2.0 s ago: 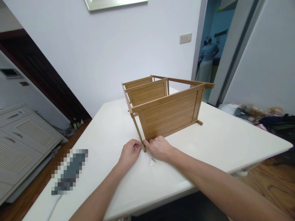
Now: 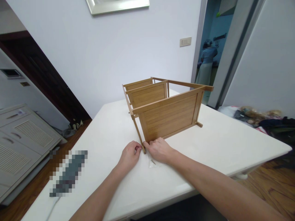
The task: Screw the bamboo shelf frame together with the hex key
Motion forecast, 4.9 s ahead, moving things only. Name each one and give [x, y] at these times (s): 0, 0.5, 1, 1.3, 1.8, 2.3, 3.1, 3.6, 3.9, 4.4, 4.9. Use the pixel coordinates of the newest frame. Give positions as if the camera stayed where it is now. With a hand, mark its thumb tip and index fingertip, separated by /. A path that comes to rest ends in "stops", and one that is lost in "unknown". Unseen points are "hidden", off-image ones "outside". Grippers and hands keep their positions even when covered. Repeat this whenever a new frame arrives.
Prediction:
right hand: [149, 147]/[148, 146] [149, 147]/[147, 146] [149, 147]/[148, 146] [149, 147]/[148, 147] [149, 147]/[148, 146] [150, 147]/[148, 146] [150, 147]/[147, 146] [150, 147]/[148, 146] [149, 147]/[148, 147] [150, 146]/[146, 145] [171, 151]/[170, 152]

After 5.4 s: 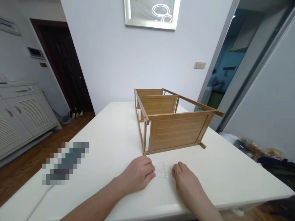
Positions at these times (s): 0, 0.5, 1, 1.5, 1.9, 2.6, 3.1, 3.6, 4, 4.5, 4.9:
silver hex key: hidden [148, 169] [152, 166] [141, 148] [138, 147] [141, 122] [134, 119] [132, 117] stops
metal screw: hidden [162, 168] [155, 165] [143, 147] [139, 151] [144, 119] [139, 117] [139, 115] stops
left hand: [154, 171]/[154, 173] [154, 169]/[155, 164] [153, 167]/[154, 168] [145, 149]/[146, 148] [140, 139]/[141, 144] [142, 115]/[143, 120] [137, 112]/[139, 117] [137, 113]/[139, 117] [136, 114]/[139, 115] [137, 114]/[140, 116] [138, 112]/[141, 115]
right hand: [181, 174]/[174, 175] [168, 157]/[168, 157] [158, 163]/[156, 162] [155, 164]/[150, 160] unknown

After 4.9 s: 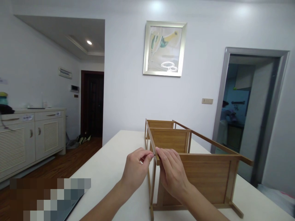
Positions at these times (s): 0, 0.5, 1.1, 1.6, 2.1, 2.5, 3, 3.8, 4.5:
silver hex key: [144, 159] [149, 159] [149, 159] [148, 156] [148, 150] [148, 149] [150, 149] [150, 149] [149, 153]
left hand: [152, 153]/[155, 156] [151, 153]/[153, 154] [150, 152]/[153, 157] [150, 151]/[152, 154] [152, 151]/[153, 145] [152, 150]/[150, 141] [154, 151]/[152, 138] [152, 149]/[151, 145] [153, 150]/[152, 149]
right hand: [163, 161]/[155, 149] [166, 160]/[158, 150] [165, 153]/[161, 154] [165, 157]/[160, 153] [165, 157]/[160, 153] [165, 157]/[160, 153] [165, 157]/[160, 153] stops

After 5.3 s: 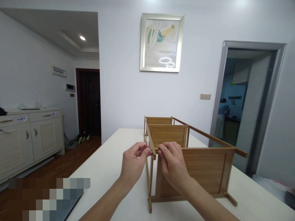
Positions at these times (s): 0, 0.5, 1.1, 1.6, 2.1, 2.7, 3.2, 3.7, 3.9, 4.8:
silver hex key: [147, 150] [147, 149] [147, 153] [146, 154] [147, 153] [144, 152] [142, 152] [146, 151] stops
left hand: [151, 147]/[150, 147] [148, 141]/[150, 148] [152, 157]/[151, 152] [152, 165]/[150, 154] [152, 150]/[151, 155] [150, 151]/[151, 152] [148, 151]/[152, 151] [150, 147]/[148, 154] [147, 147]/[145, 158] [149, 147]/[149, 150]

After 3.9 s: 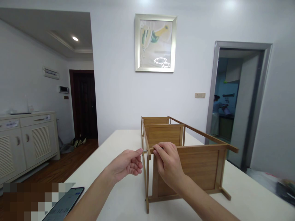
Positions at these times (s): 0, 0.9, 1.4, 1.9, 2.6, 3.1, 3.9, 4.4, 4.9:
left hand: [143, 147]/[141, 159] [145, 148]/[145, 151] [145, 148]/[144, 151] [145, 148]/[145, 150] [146, 148]/[144, 149] [145, 149]/[144, 149] [145, 150]/[145, 153] [140, 140]/[143, 151] [144, 143]/[144, 151]

